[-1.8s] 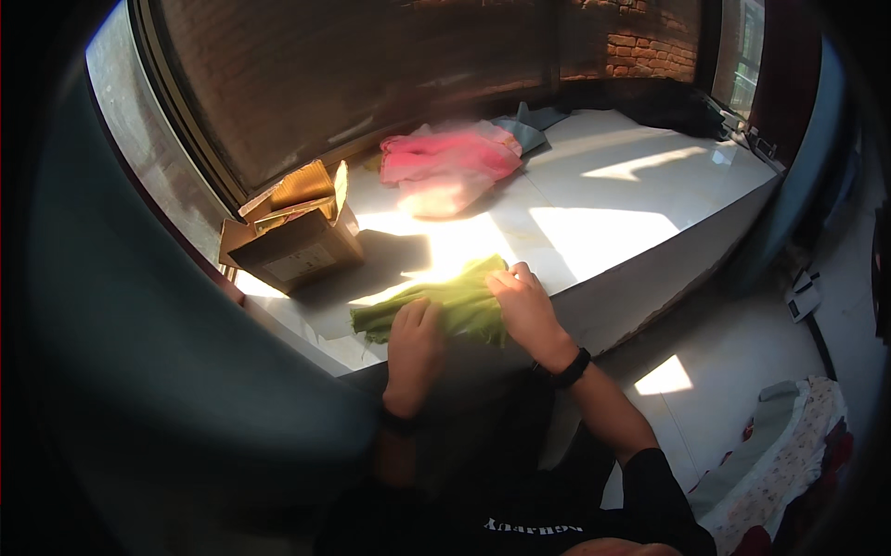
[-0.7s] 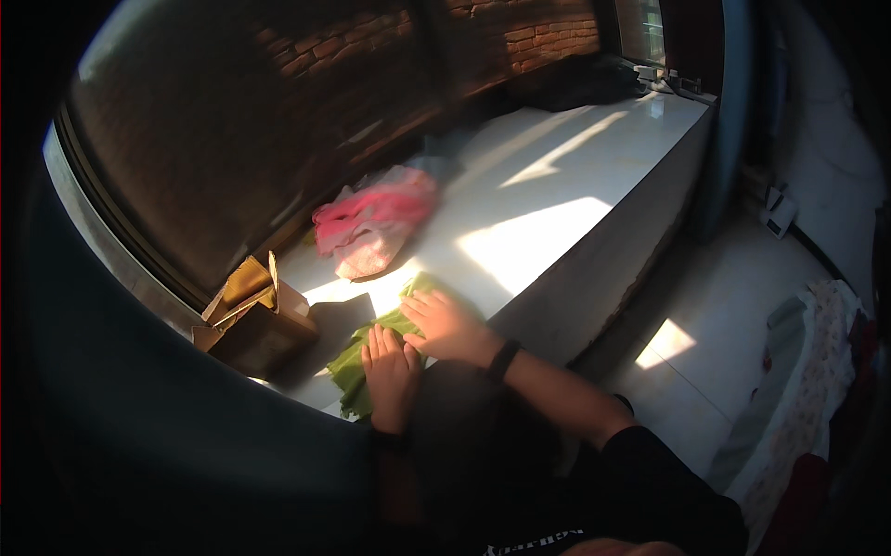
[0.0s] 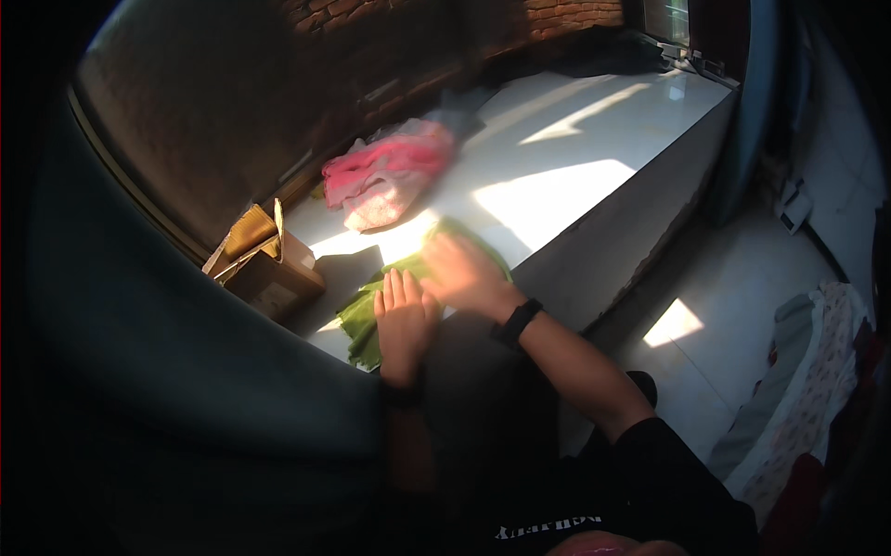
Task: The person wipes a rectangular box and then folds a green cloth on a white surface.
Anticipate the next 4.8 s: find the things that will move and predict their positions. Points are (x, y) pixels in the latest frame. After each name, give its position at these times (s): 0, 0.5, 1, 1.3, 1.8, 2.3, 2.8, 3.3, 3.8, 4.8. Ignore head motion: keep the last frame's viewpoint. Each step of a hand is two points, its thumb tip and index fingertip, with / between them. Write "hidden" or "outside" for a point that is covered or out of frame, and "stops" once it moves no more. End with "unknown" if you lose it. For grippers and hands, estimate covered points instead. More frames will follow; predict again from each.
green cloth: (415, 285) (420, 284) (420, 282) (419, 282) (417, 282) (421, 281) (417, 281) (417, 281) (417, 282) (454, 249)
left hand: (426, 294)/(403, 274) (429, 296)/(406, 275) (429, 297)/(408, 274) (428, 298)/(406, 276) (431, 303)/(410, 278) (435, 302)/(413, 277) (430, 303)/(408, 278) (430, 305)/(409, 281) (430, 304)/(409, 279) (464, 263)/(444, 242)
right hand: (427, 282)/(426, 251) (430, 284)/(428, 251) (430, 282)/(428, 250) (429, 285)/(427, 251) (429, 286)/(427, 252) (433, 284)/(431, 248) (428, 286)/(425, 249) (428, 285)/(425, 250) (428, 286)/(427, 252) (462, 252)/(468, 214)

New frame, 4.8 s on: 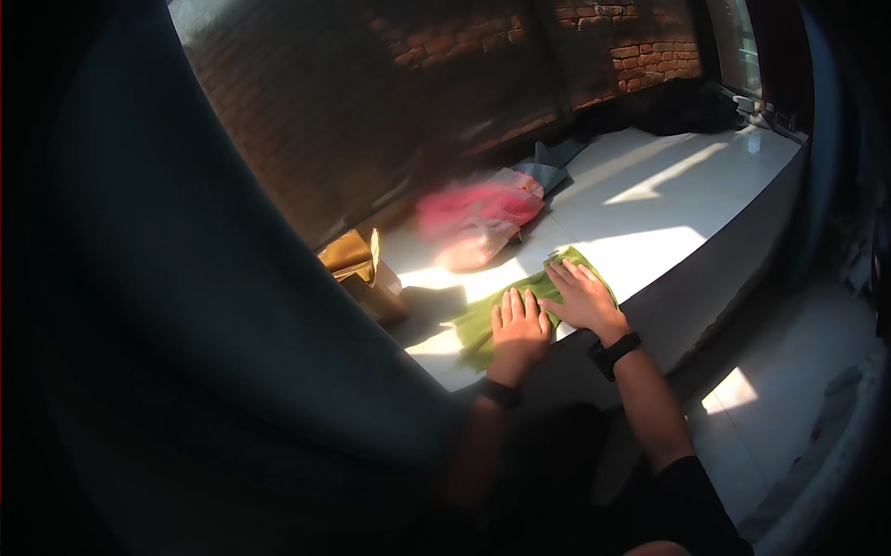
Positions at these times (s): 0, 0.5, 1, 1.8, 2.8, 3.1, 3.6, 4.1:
green cloth: (533, 299) (490, 335) (480, 336) (518, 319) (518, 321) (518, 317) (514, 324) (522, 323)
left hand: (541, 314)/(525, 291) (499, 360)/(485, 334) (474, 349)/(461, 326) (515, 334)/(501, 308) (532, 342)/(502, 310) stops
right hand: (541, 303)/(551, 267) (498, 340)/(500, 304) (488, 338)/(492, 304) (538, 314)/(537, 277) (558, 312)/(536, 290) (581, 309)/(588, 286) (586, 290)/(561, 286) (605, 289)/(601, 279)

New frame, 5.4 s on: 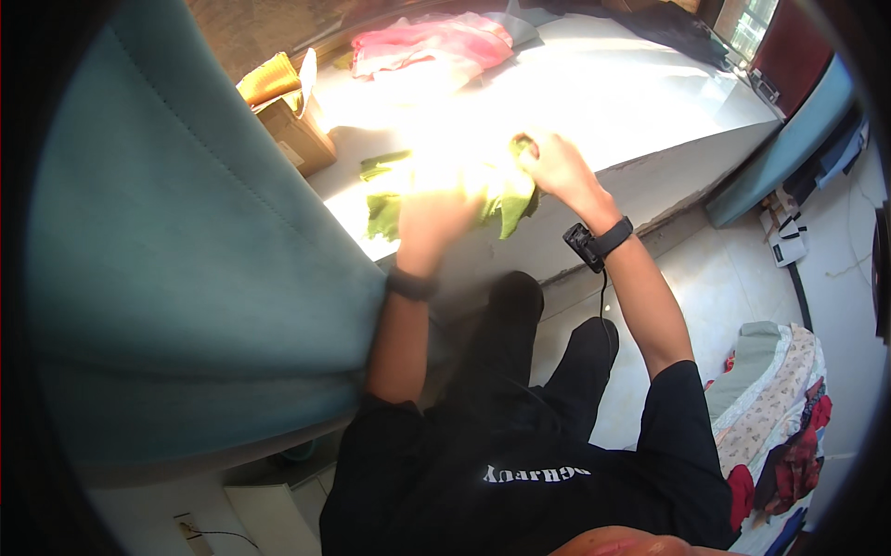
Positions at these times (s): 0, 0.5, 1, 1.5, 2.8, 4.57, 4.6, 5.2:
green cloth: (462, 181) (476, 173) (476, 170) (479, 166) (523, 134) (472, 178) (459, 180) (387, 226)
left hand: (486, 192)/(460, 157) (484, 191)/(464, 157) (486, 196)/(463, 161) (485, 196)/(465, 160) (525, 168)/(511, 143) (465, 234)/(443, 192) (449, 239)/(429, 200) (372, 228)/(351, 211)
right hand: (519, 159)/(513, 140) (502, 168)/(498, 139) (522, 160)/(517, 133) (543, 134)/(545, 108) (529, 131)/(528, 114) (479, 162)/(478, 144) (465, 167)/(462, 149) (403, 213)/(405, 203)

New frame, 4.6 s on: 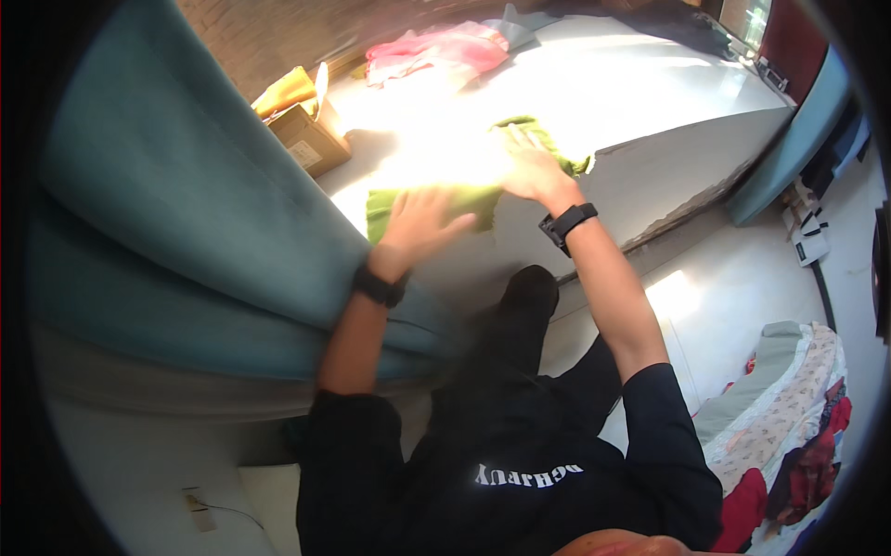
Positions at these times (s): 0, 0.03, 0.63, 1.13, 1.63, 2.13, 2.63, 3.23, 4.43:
green cloth: (473, 174) (461, 176) (398, 220) (466, 181) (466, 180) (467, 181) (471, 177) (466, 179) (464, 181)
left hand: (467, 225)/(449, 188) (453, 229)/(436, 195) (384, 221)/(366, 206) (461, 190)/(443, 164) (462, 191)/(442, 161) (462, 194)/(450, 163) (473, 193)/(452, 157) (476, 194)/(449, 161) (456, 190)/(438, 161)
right hand: (479, 158)/(478, 143) (466, 163)/(464, 148) (412, 207)/(416, 199) (493, 185)/(491, 138) (506, 194)/(496, 137) (507, 178)/(497, 143) (488, 180)/(496, 138) (493, 195)/(493, 144) (486, 184)/(481, 148)

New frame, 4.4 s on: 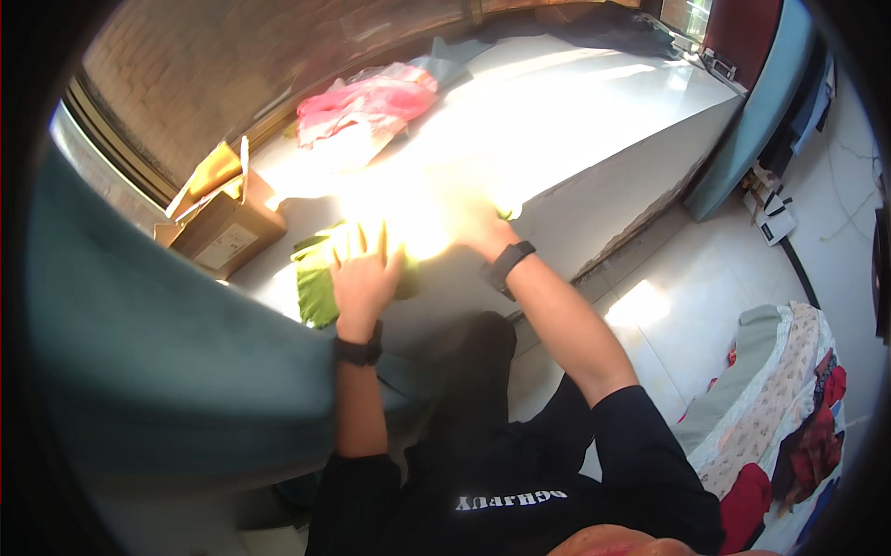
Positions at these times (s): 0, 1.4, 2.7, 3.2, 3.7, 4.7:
green cloth: (406, 236) (501, 218) (555, 177) (595, 168) (601, 152) (582, 109)
left hand: (399, 248)/(377, 218) (505, 236)/(486, 208) (565, 205)/(536, 182) (607, 182)/(573, 161) (599, 163)/(584, 146) (580, 115)/(568, 101)
right hand: (430, 235)/(422, 196) (530, 212)/(526, 187) (570, 162)/(563, 147) (610, 162)/(603, 144) (619, 150)/(607, 128) (601, 109)/(589, 89)

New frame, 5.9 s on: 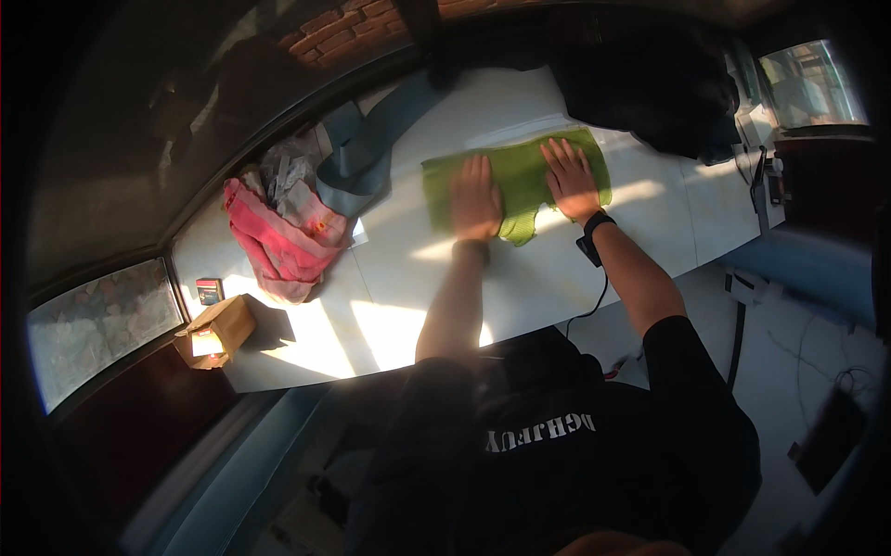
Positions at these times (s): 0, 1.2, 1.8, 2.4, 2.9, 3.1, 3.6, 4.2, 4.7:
green cloth: (518, 181) (527, 173) (585, 243) (593, 247) (592, 216) (590, 197) (582, 157) (570, 136) (566, 148)
left hand: (494, 188)/(484, 159) (507, 181)/(490, 156) (569, 254)/(556, 230) (577, 262)/(569, 236) (573, 222)/(566, 196) (569, 201)/(562, 171) (564, 151)/(557, 123) (553, 124)/(545, 98) (546, 145)/(535, 117)
right hand: (551, 173)/(546, 146) (550, 147)/(541, 124) (611, 235)/(609, 212) (616, 239)/(615, 215) (613, 211)/(614, 184) (612, 191)/(611, 163) (605, 150)/(603, 124) (595, 133)/(591, 112) (592, 143)/(589, 122)

